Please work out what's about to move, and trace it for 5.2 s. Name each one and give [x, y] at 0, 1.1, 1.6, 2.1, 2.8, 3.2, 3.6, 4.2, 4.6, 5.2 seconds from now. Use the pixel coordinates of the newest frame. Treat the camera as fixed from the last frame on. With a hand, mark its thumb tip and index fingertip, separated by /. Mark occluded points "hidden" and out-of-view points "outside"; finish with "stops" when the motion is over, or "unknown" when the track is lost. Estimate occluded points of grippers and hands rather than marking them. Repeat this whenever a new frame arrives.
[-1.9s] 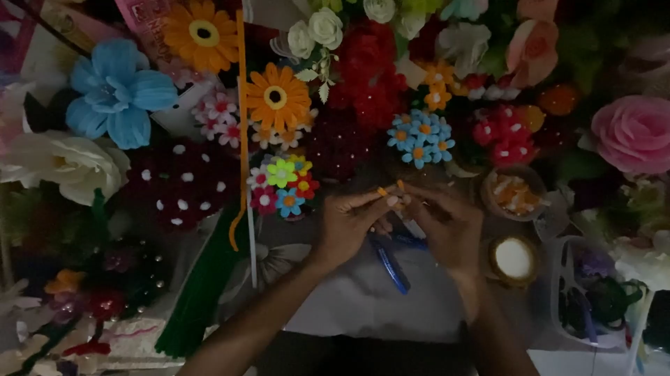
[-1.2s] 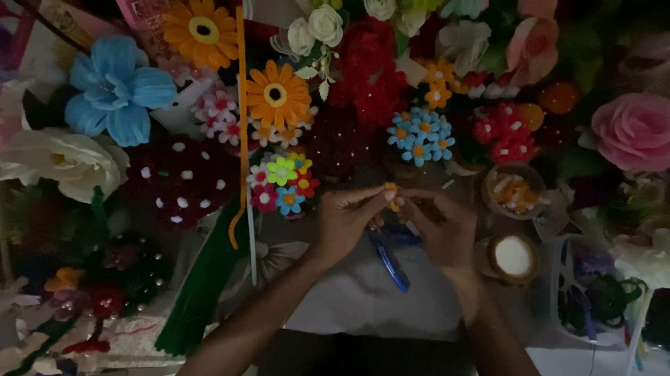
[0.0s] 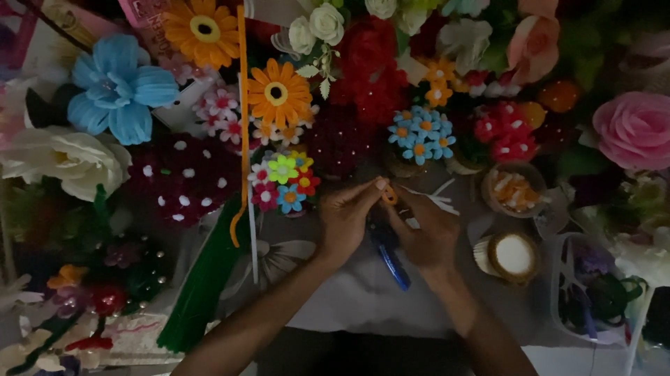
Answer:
short white pipe cleaner: [412, 222] [412, 222] [412, 222] [412, 222] [412, 222] [412, 222] [404, 215] [396, 204] [392, 216] [371, 219]
left hand: [383, 180]/[383, 178] [383, 176]/[380, 176] [379, 174]/[380, 175] [379, 173]/[381, 177] [391, 193]/[390, 190] [390, 195]/[383, 193] [387, 197]/[381, 195] [396, 195]/[389, 190] [397, 195]/[393, 195] [400, 193]/[398, 192]
right hand: [387, 201]/[392, 185] [392, 203]/[389, 191] [396, 203]/[392, 188] [390, 197]/[394, 193] [422, 198]/[421, 193] [414, 215]/[415, 211] [417, 219]/[417, 209] [413, 223]/[409, 213] [396, 232]/[390, 223] [397, 191]/[398, 183]

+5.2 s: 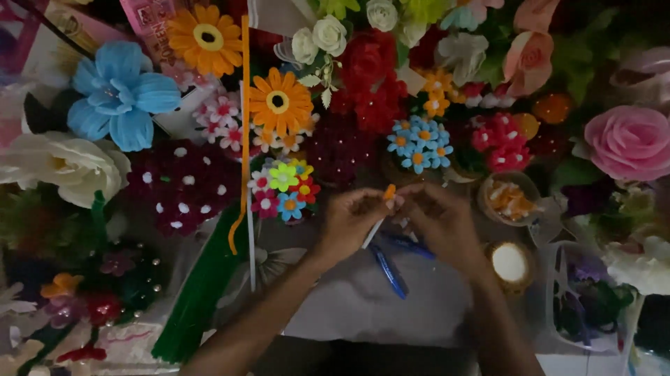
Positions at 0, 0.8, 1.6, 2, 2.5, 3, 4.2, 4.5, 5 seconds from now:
short white pipe cleaner: [374, 230] hidden [376, 234] [386, 224] [402, 215] [403, 218] [402, 195] [401, 194] [398, 205]
left hand: [399, 201]/[397, 200] [394, 205]/[395, 209] [402, 206]/[399, 209] [395, 201]/[390, 203] [397, 198]/[389, 194] [394, 200]/[385, 198] [396, 209]/[393, 207] [391, 207]/[387, 201] [393, 201]/[383, 200]
right hand: [396, 200]/[397, 192] [399, 199]/[399, 204] [399, 200]/[401, 202] [390, 211]/[391, 219] [397, 211]/[400, 213] [395, 213]/[399, 209] stops

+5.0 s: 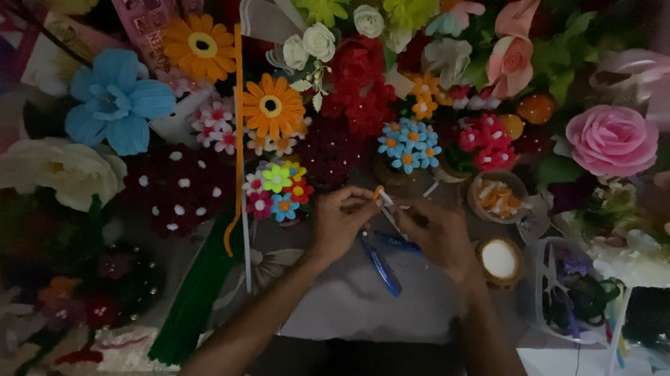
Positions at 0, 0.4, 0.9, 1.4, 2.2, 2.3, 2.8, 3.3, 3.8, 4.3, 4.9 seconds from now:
short white pipe cleaner: [389, 204] [387, 208] [387, 198] [385, 195] [386, 200] [388, 204] [385, 199] [382, 201] [379, 195] stops
short white pipe cleaner: hidden hidden hidden hidden hidden hidden hidden [402, 228] [421, 223] [423, 207] [401, 225]
left hand: [385, 200]/[375, 200] [380, 204]/[384, 201] [388, 211]/[388, 198] [378, 209]/[379, 197] [379, 208]/[380, 196] [380, 206]/[380, 193] [381, 206]/[380, 193] [378, 206]/[377, 193] stops
right hand: [392, 210]/[390, 204] [389, 209]/[388, 202] [392, 203]/[391, 202] [393, 208]/[392, 205] [406, 200]/[399, 203] [408, 201]/[403, 206] [401, 230]/[401, 225] [413, 241]/[419, 237] [450, 232]/[442, 236] [449, 220]/[452, 232] [409, 232]/[412, 236]

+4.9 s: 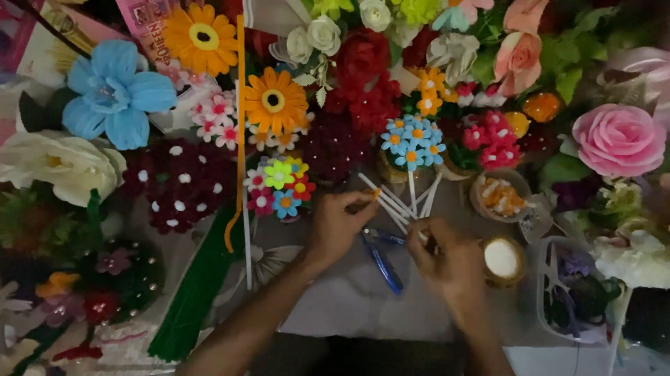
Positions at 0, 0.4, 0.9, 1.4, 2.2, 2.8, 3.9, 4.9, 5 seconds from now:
short orange pipe cleaner: [376, 193] [380, 200] [384, 198] [381, 195] [384, 193] [386, 196] [387, 202] [377, 216] [378, 217]
short white pipe cleaner: [403, 223] [394, 212] [387, 200] [384, 200] [385, 199] [387, 196] [388, 196] [380, 200] [379, 200]
left hand: [380, 200]/[377, 195] [381, 211]/[380, 202] [384, 206]/[383, 193] [384, 205]/[381, 189] [378, 200]/[383, 189] [383, 206]/[387, 192] [384, 200]/[386, 206] stops
right hand: [411, 231]/[415, 235] [409, 237]/[403, 229] [396, 224]/[399, 218] [394, 212]/[395, 206] [384, 217]/[384, 220] [394, 214]/[392, 215] [394, 215]/[395, 212] [392, 224]/[394, 215] [396, 218]/[398, 207]

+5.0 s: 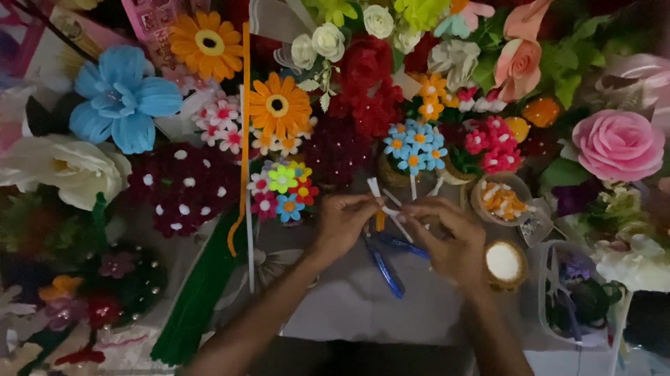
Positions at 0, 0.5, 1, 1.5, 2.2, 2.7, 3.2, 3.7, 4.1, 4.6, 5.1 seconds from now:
short white pipe cleaner: [380, 201] [387, 203] [391, 200] [394, 201] [393, 198] [394, 198] [391, 196] [397, 200] [394, 198] [397, 200] [402, 199]
short white pipe cleaner: [382, 203] [389, 205] [393, 201] [396, 201] [396, 197] [398, 197] [395, 196] [399, 200] [396, 198] [400, 200] [404, 199]
left hand: [377, 200]/[385, 205] [380, 211]/[389, 211] [397, 212]/[402, 212] [397, 212]/[399, 215] [391, 211]/[395, 215] [389, 209]/[394, 206] [390, 205]/[397, 204] [390, 208]/[398, 213] [390, 209]/[394, 208] [395, 208]/[400, 208] [393, 216]/[395, 209]
right hand: [399, 221]/[401, 209] [403, 199]/[410, 179] [401, 197]/[409, 182] [397, 198]/[405, 187] [394, 195]/[405, 185] [391, 203]/[395, 195] [403, 196]/[401, 196] [404, 198]/[404, 201] [401, 199]/[401, 197] [400, 210]/[400, 198] [408, 191]/[409, 195]

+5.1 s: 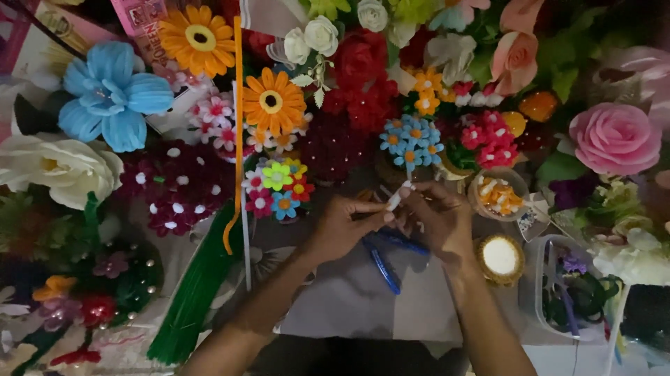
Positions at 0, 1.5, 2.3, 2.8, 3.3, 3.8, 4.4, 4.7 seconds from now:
short white pipe cleaner: [398, 196] [404, 195] [400, 196] [399, 199] [386, 211] [396, 204] [386, 206] [382, 221]
short white pipe cleaner: [400, 196] [407, 195] [403, 196] [402, 199] [388, 211] [398, 205] [387, 207] [384, 222]
left hand: [389, 213]/[391, 206] [386, 201]/[393, 214] [388, 201]/[384, 223] [382, 200]/[380, 224] [380, 206]/[378, 227] [395, 205]/[390, 203] [389, 203]/[389, 198] [390, 199]/[395, 201]
right hand: [404, 188]/[406, 192] [401, 192]/[401, 200] [396, 193]/[400, 199] [396, 197]/[399, 192] [394, 212]/[391, 203] [400, 215]/[402, 206] [383, 214]/[388, 211] [389, 210]/[394, 209]

